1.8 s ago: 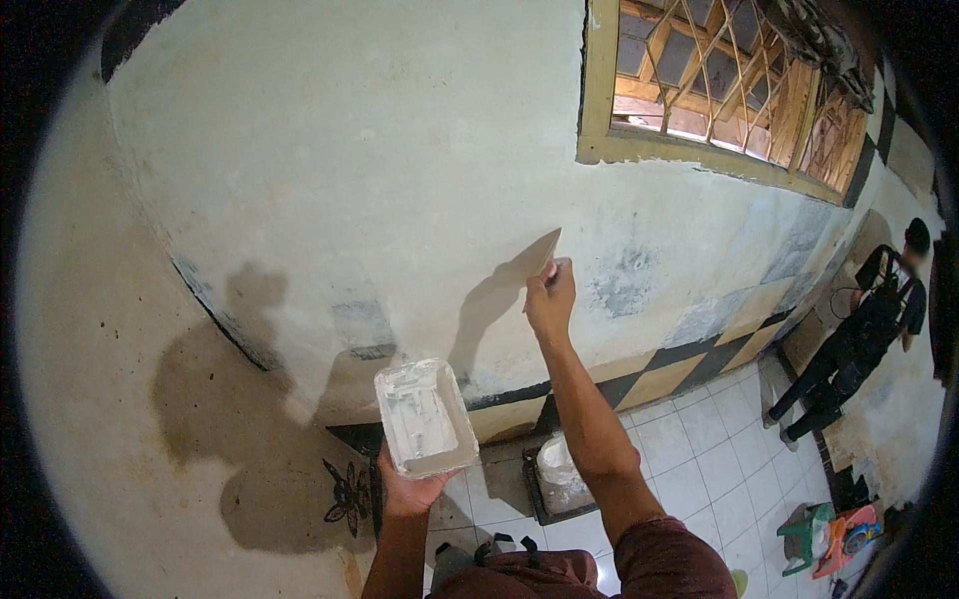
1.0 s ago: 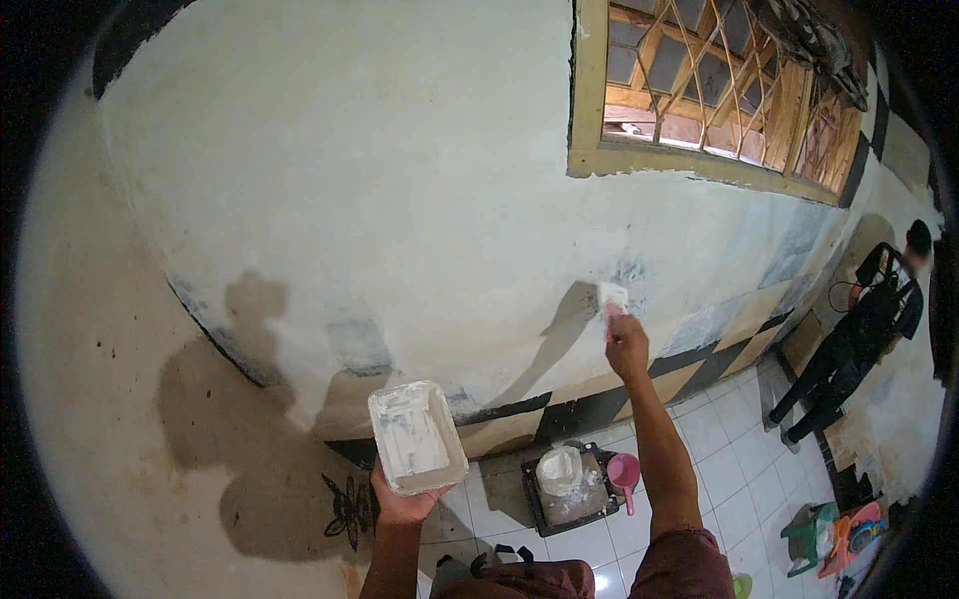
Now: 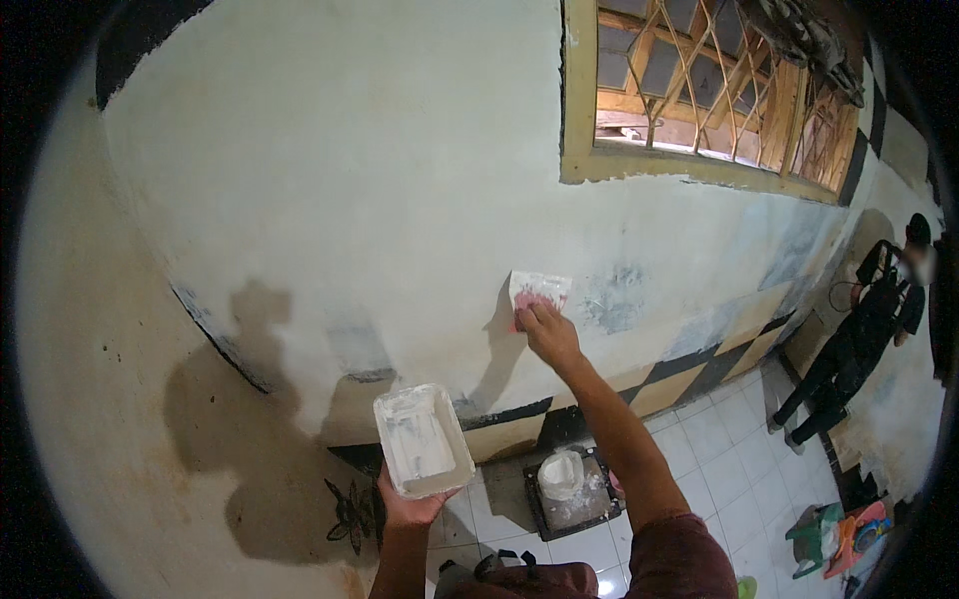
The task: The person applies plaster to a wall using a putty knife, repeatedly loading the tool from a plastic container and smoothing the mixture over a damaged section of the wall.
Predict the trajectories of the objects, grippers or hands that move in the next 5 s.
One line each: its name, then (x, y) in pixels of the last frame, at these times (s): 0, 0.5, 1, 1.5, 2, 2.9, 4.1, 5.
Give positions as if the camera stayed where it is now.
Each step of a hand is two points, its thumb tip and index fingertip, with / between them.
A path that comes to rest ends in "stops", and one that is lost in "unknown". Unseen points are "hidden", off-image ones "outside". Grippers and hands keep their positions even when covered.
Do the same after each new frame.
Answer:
white rectangular plastic plaster container: (423, 440) (421, 442) (407, 444) (406, 443) (398, 446) (409, 443) (346, 446) (337, 449)
red putty knife: (538, 297) (629, 260) (564, 258) (613, 280) (517, 258) (433, 338) (446, 300) (506, 300)
left hand: (388, 453)/(420, 431) (383, 454)/(412, 432) (373, 458)/(401, 434) (374, 456)/(405, 434) (368, 461)/(394, 436) (376, 459)/(404, 434) (316, 452)/(343, 436) (307, 453)/(334, 439)
right hand: (538, 318)/(532, 309) (613, 265)/(614, 268) (549, 287)/(553, 285) (601, 293)/(605, 297) (523, 286)/(524, 277) (439, 351)/(434, 336) (433, 326)/(435, 315) (495, 328)/(498, 334)

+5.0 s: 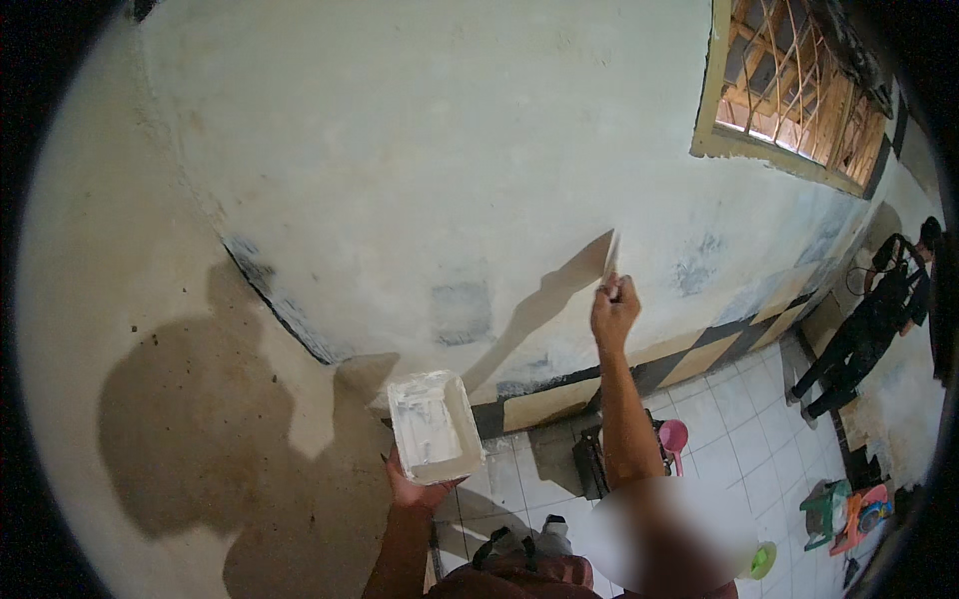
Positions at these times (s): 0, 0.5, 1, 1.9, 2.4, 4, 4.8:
white rectangular plastic plaster container: (435, 427) (412, 435) (428, 433) (432, 438) (454, 434) (500, 428) (522, 425)
red putty knife: (613, 261) (490, 302) (625, 282) (582, 312) (651, 301) (639, 272) (643, 266)
left hand: (398, 436)/(429, 416) (378, 445)/(407, 421) (390, 442)/(422, 419) (393, 447)/(423, 423) (414, 444)/(446, 422) (464, 439)/(494, 416) (490, 436)/(517, 408)
right hand: (601, 288)/(604, 294) (483, 333)/(480, 322) (606, 305)/(610, 305) (576, 329)/(579, 327) (645, 313)/(647, 317) (630, 294)/(633, 292) (631, 293)/(639, 271)

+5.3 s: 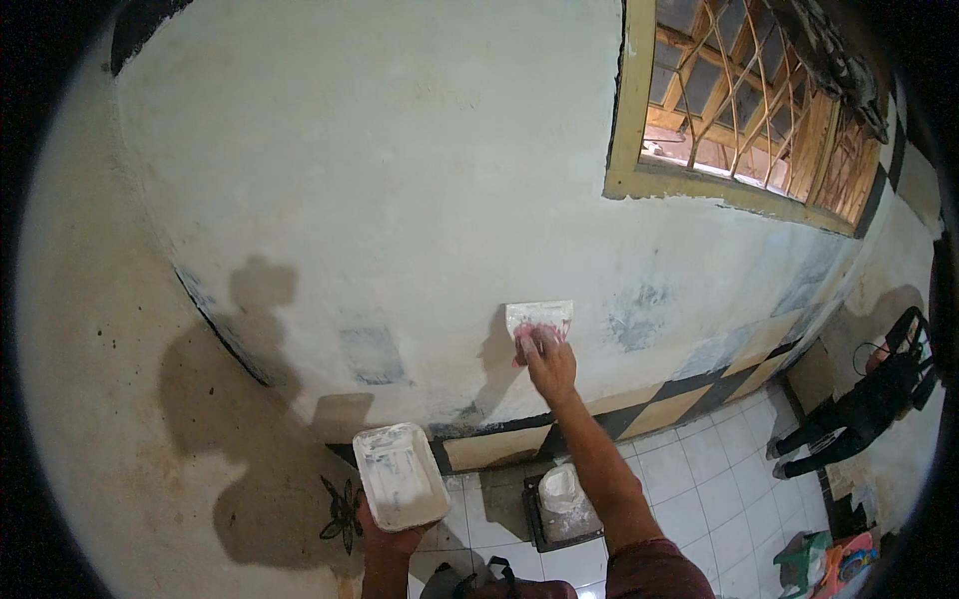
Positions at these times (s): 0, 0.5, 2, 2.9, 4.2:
white rectangular plastic plaster container: (400, 476) (403, 478) (412, 484) (471, 457) (476, 451)
red putty knife: (538, 328) (561, 326) (454, 344) (531, 449) (494, 461)
left hand: (368, 480)/(396, 459) (370, 491)/(398, 464) (372, 495)/(403, 468) (433, 458)/(476, 435) (430, 437)/(471, 429)
right hand: (523, 350)/(525, 334) (540, 349)/(547, 331) (439, 371)/(442, 348) (550, 451)/(548, 445) (505, 453)/(506, 445)

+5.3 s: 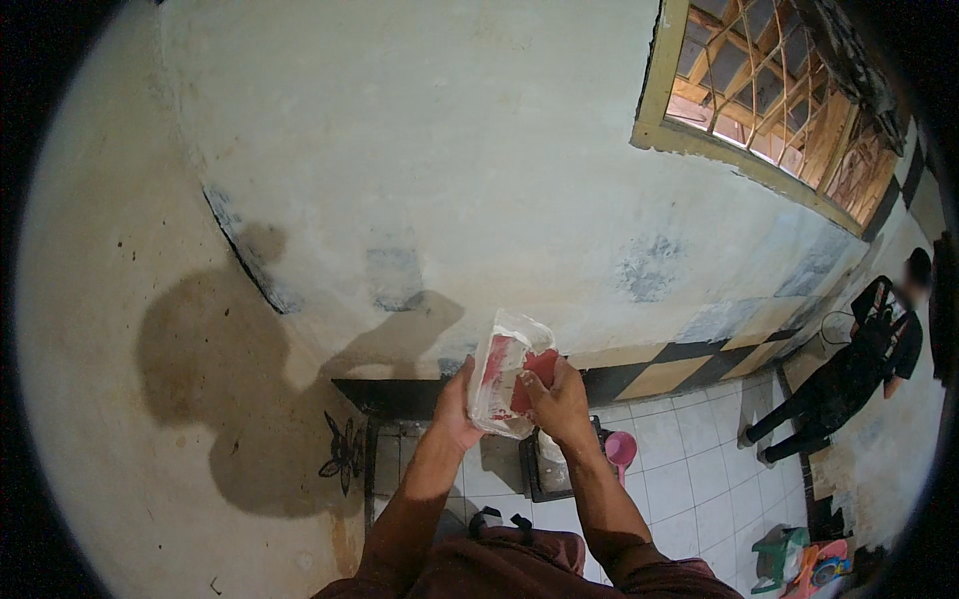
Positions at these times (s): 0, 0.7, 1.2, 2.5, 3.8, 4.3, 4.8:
white rectangular plastic plaster container: (511, 374) (514, 372) (509, 381) (525, 393) (539, 373) (560, 367) (552, 366)
red putty knife: (518, 377) (525, 367) (553, 355) (583, 383) (644, 256) (668, 238) (644, 263)
left hand: (468, 356)/(500, 353) (472, 352)/(506, 353) (472, 367)/(509, 368) (484, 374)/(528, 377) (505, 367)/(532, 352) (532, 367)/(555, 352) (517, 359)/(541, 340)
right hand: (529, 373)/(534, 368) (536, 360)/(530, 349) (573, 357)/(566, 349) (591, 399)/(592, 385) (640, 276)/(641, 274) (662, 261)/(665, 259) (641, 282)/(641, 275)

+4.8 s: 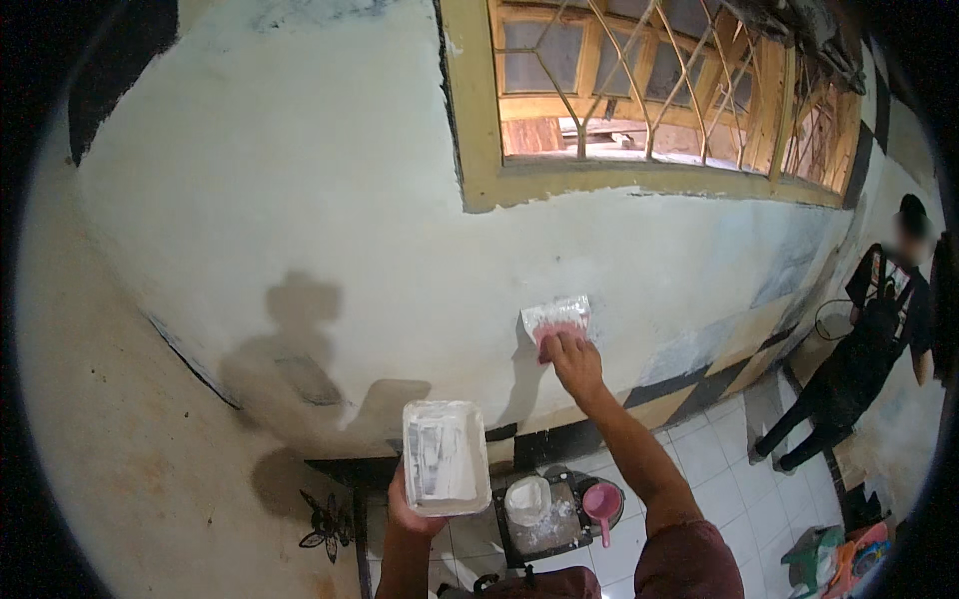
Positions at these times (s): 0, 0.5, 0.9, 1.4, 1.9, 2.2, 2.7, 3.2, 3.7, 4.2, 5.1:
white rectangular plastic plaster container: (445, 458) (440, 459) (435, 458) (441, 460) (441, 465) (437, 471) (425, 472) (429, 476) (421, 483) (424, 482) (434, 480)
red putty knife: (557, 325) (563, 307) (571, 312) (608, 312) (504, 294) (543, 309) (603, 309) (459, 350) (606, 295) (545, 328) (469, 345)
left hand: (405, 454)/(432, 433) (404, 452)/(433, 433) (395, 457)/(423, 438) (406, 462)/(437, 444) (404, 469)/(430, 452) (402, 470)/(428, 450) (387, 469)/(414, 449) (397, 486)/(419, 460) (384, 482)/(411, 462) (399, 485)/(421, 466) (398, 479)/(424, 460)
right hand: (558, 347)/(555, 340) (563, 337)/(562, 325) (571, 341)/(572, 332) (604, 326)/(614, 332) (490, 326)/(494, 305) (532, 339)/(535, 339) (596, 320)/(599, 325) (466, 383)/(455, 372) (595, 313)/(596, 311) (535, 357)/(536, 354) (466, 377)/(456, 363)

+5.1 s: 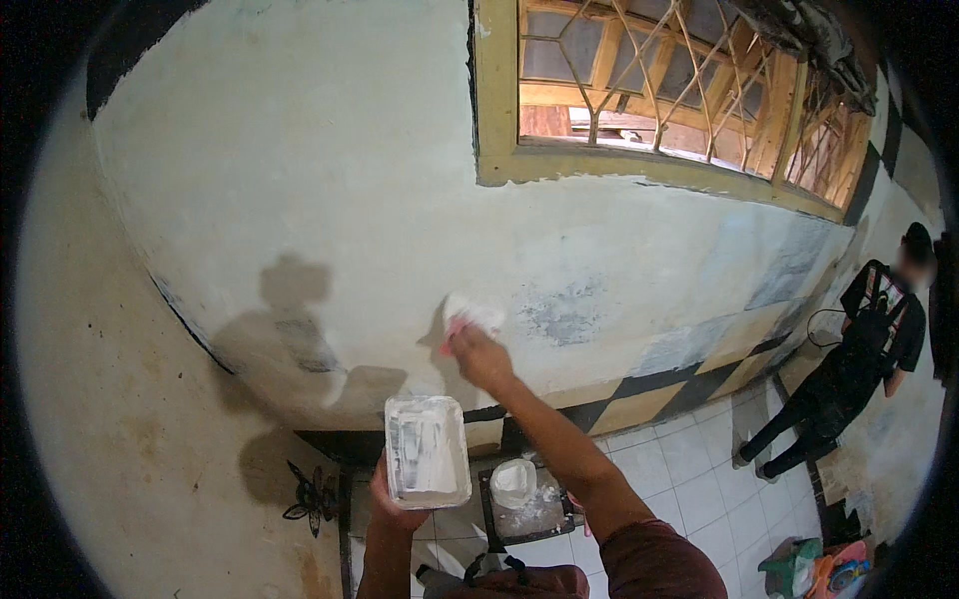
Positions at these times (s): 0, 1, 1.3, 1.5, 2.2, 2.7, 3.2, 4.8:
white rectangular plastic plaster container: (427, 452) (480, 425) (483, 427) (486, 428) (490, 419) (485, 419) (478, 400) (429, 456)
red putty knife: (468, 320) (537, 431) (521, 441) (520, 439) (518, 433) (535, 412) (560, 402) (605, 292)
left hand: (390, 449)/(417, 431) (441, 416)/(471, 406) (438, 416)/(468, 408) (444, 414)/(475, 410) (446, 405)/(475, 402) (443, 412)/(479, 404) (440, 402)/(475, 385) (397, 466)/(420, 442)
right hand: (463, 352)/(454, 337) (550, 426)/(544, 425) (537, 435)/(532, 438) (532, 434)/(531, 437) (534, 430)/(525, 430) (553, 414)/(548, 407) (569, 419)/(569, 403) (590, 304)/(595, 301)

